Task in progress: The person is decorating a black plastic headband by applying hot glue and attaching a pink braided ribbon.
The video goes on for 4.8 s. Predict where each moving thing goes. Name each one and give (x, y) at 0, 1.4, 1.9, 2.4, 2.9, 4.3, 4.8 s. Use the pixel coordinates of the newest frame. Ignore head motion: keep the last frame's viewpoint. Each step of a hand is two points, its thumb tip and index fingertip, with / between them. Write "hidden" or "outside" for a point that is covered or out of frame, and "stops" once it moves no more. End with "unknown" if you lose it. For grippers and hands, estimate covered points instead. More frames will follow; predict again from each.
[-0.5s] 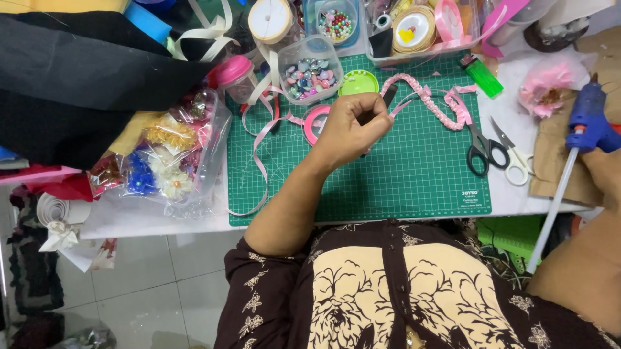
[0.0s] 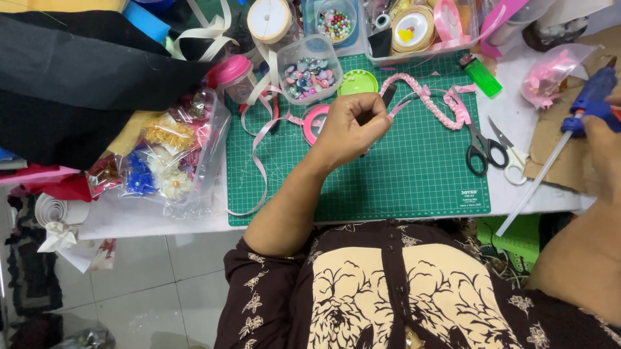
black plastic headband: (389, 95) (390, 111) (388, 94) (382, 87) (383, 75) (380, 69) (380, 69)
plain pink ribbon strip: (401, 105) (405, 97) (409, 95) (425, 97) (425, 121) (382, 135) (382, 135)
left hand: (388, 119)/(375, 131) (402, 106)/(401, 117) (409, 104)/(409, 112) (407, 107)/(413, 100) (402, 107)/(385, 70) (398, 101)/(403, 93) (397, 102)/(401, 95)
right hand: (585, 116)/(604, 99) (436, 120)/(433, 110) (412, 101)/(411, 96) (428, 91)/(428, 88) (425, 114)/(423, 112) (414, 124)/(411, 124) (416, 126)/(413, 126)

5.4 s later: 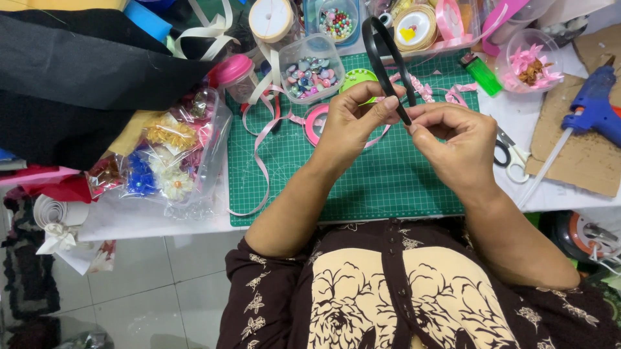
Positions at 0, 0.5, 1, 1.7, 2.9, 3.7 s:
black plastic headband: (379, 68) (381, 69) (384, 70) (385, 65) (387, 62) (397, 74)
left hand: (395, 99)/(400, 92) (394, 98)/(398, 89) (400, 99)/(402, 91) (410, 113)/(405, 89) (414, 113)/(399, 77) (367, 83)/(356, 71)
right hand: (415, 126)/(413, 125) (412, 127)/(411, 126) (409, 127)/(407, 120) (413, 119)/(412, 115) (411, 114)/(410, 108) (409, 146)/(410, 142)

